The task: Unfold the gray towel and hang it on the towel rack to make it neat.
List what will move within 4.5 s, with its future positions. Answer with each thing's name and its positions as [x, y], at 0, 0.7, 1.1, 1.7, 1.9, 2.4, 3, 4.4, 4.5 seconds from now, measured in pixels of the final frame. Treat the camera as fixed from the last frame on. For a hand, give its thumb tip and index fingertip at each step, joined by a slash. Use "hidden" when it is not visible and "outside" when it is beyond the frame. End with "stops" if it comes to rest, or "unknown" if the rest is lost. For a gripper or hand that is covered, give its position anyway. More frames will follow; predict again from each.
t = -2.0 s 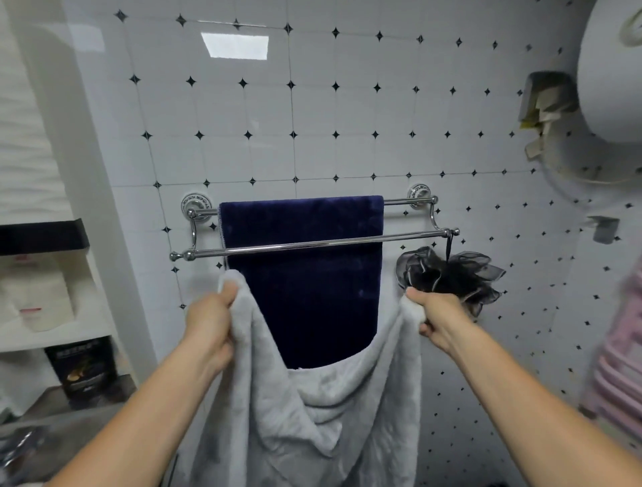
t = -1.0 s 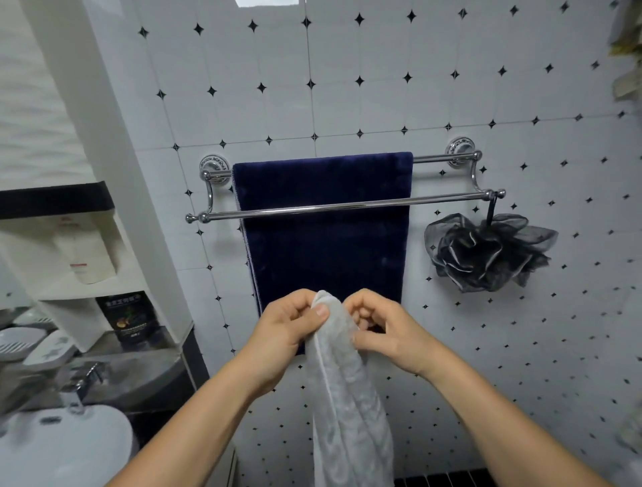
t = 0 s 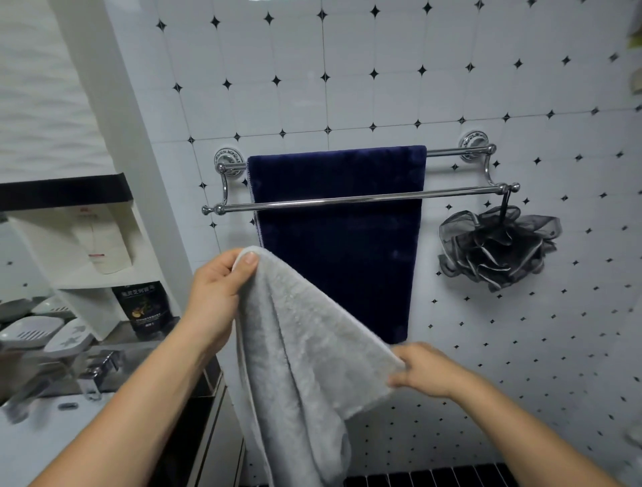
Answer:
gray towel: [306, 382] [319, 391] [305, 387] [311, 390] [319, 381] [312, 377] [308, 382] [319, 388] [325, 387]
left hand: [255, 253]/[266, 261] [246, 288]/[252, 293] [215, 285]/[220, 285] [221, 290]/[218, 297] [241, 285]/[239, 295] [234, 283]/[231, 293] [231, 294]/[229, 307] [240, 310]/[236, 324] [247, 313]/[242, 328]
right hand: [389, 386]/[388, 376] [415, 322]/[410, 296] [416, 346]/[421, 337] [419, 324]/[414, 307] [417, 277]/[412, 276] [421, 304]/[420, 289] [404, 314]/[404, 312] [428, 297]/[417, 294] [432, 296]/[420, 293]

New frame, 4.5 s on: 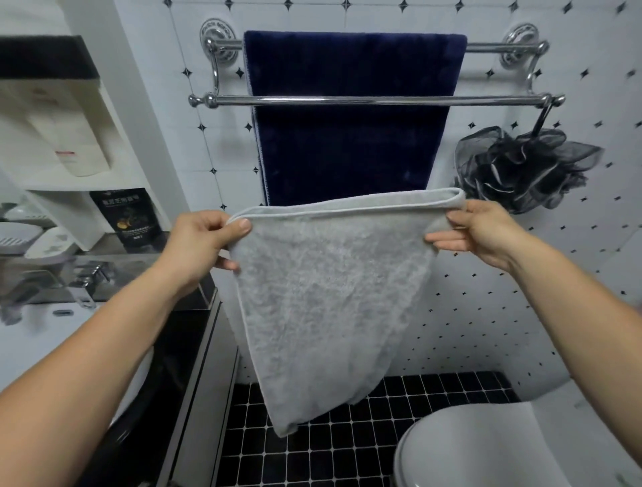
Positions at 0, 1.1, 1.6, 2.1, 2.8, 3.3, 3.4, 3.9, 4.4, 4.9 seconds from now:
gray towel: [329, 301] [339, 289] [348, 220] [341, 190] [347, 182] [350, 176] [350, 178] [350, 178] [353, 179] [359, 187]
left hand: [248, 223]/[242, 238] [244, 189]/[249, 203] [257, 139]/[259, 150] [261, 113]/[265, 133] [264, 113]/[264, 87] [277, 93]/[263, 91] [278, 97]/[265, 92] [271, 70]/[265, 72] [279, 97]/[270, 90] [278, 84]/[273, 97]
right hand: [447, 218]/[434, 215] [450, 194]/[450, 199] [453, 152]/[452, 151] [435, 120]/[435, 120] [447, 109]/[443, 82] [446, 85]/[461, 86] [444, 89]/[459, 89] [442, 93]/[449, 92] [451, 87]/[448, 107] [451, 100]/[448, 120]

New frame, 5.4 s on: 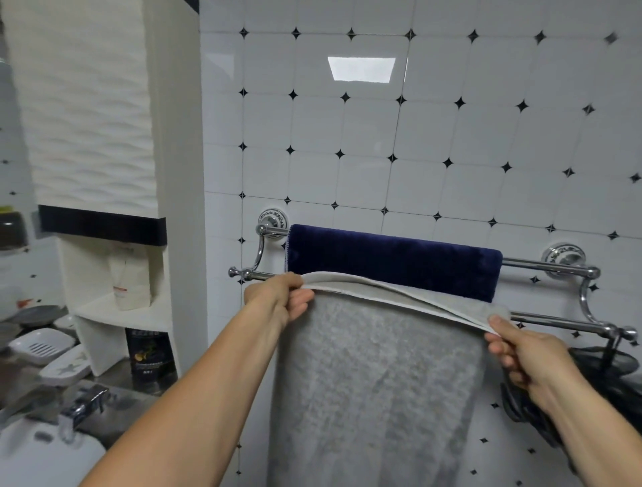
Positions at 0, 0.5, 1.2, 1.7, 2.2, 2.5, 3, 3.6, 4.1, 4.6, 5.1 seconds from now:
gray towel: [376, 397] [376, 382] [376, 402] [372, 398] [370, 388] [373, 392] [375, 410] [368, 397] [360, 408] [370, 392] [355, 410]
left hand: [303, 282]/[301, 280] [293, 336]/[293, 342] [272, 412]/[282, 386] [294, 351]/[284, 354] [295, 302]/[270, 292] [281, 367]/[273, 356] [274, 429]/[275, 429] [286, 298]/[281, 312] [269, 325]/[264, 339] [286, 267]/[276, 281] [276, 274]/[270, 283]
right hand: [489, 315]/[486, 335] [499, 365]/[489, 386] [465, 446]/[461, 461] [464, 369]/[476, 371] [470, 342]/[467, 340] [478, 412]/[471, 404] [458, 472]/[454, 471] [481, 331]/[474, 331] [495, 366]/[473, 354] [484, 311]/[471, 306] [473, 317]/[461, 303]

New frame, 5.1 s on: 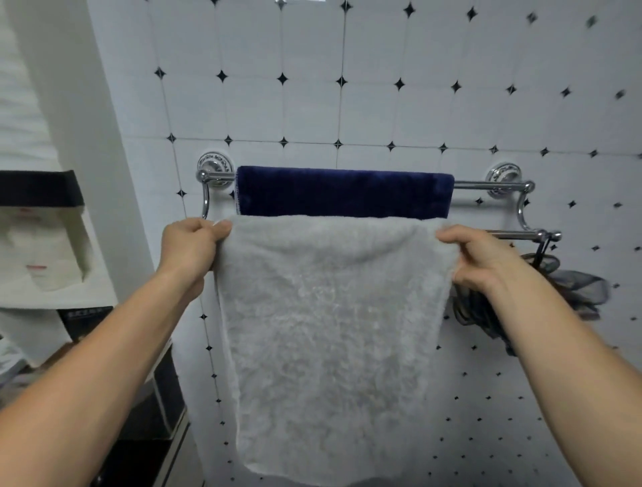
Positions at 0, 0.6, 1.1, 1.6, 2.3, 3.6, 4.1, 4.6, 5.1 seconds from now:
gray towel: [331, 341] [330, 335] [345, 322] [349, 340] [342, 322] [340, 296] [334, 326] [333, 319] [336, 313]
left hand: [230, 222]/[224, 232] [229, 240]/[218, 240] [232, 231]/[229, 239] [250, 236]/[232, 235] [260, 280]/[252, 271] [233, 370]/[241, 354] [253, 330]/[257, 325] [253, 299]/[243, 299] [279, 387]/[273, 373]
right hand: [433, 238]/[420, 227] [435, 246]/[440, 249] [446, 225]/[453, 232] [440, 227]/[441, 242] [425, 282]/[432, 276] [419, 367]/[409, 351] [414, 341]/[410, 338] [416, 326]/[425, 320] [391, 392]/[396, 375]

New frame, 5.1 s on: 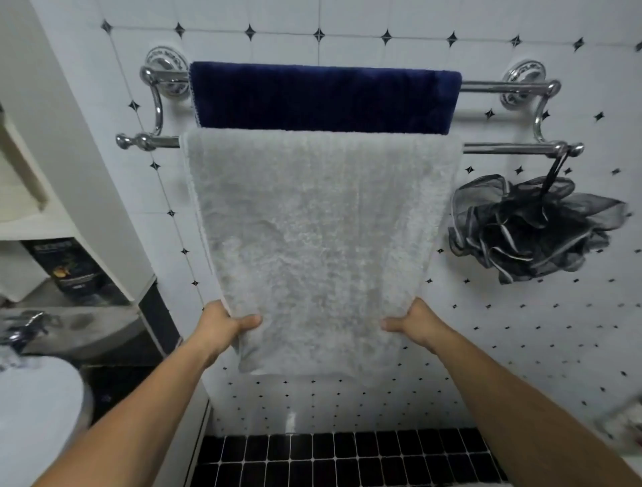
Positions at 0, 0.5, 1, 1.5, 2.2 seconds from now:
gray towel: [321, 246] [320, 239] [317, 257] [313, 250] [322, 233]
left hand: [262, 318]/[255, 306] [268, 372]/[261, 349] [250, 368]/[245, 357] [251, 359]/[258, 351] [216, 346]/[234, 348]
right hand: [377, 323]/[383, 307] [363, 365]/[367, 353] [372, 383]/[374, 368] [381, 369]/[376, 369] [375, 371]/[382, 362]

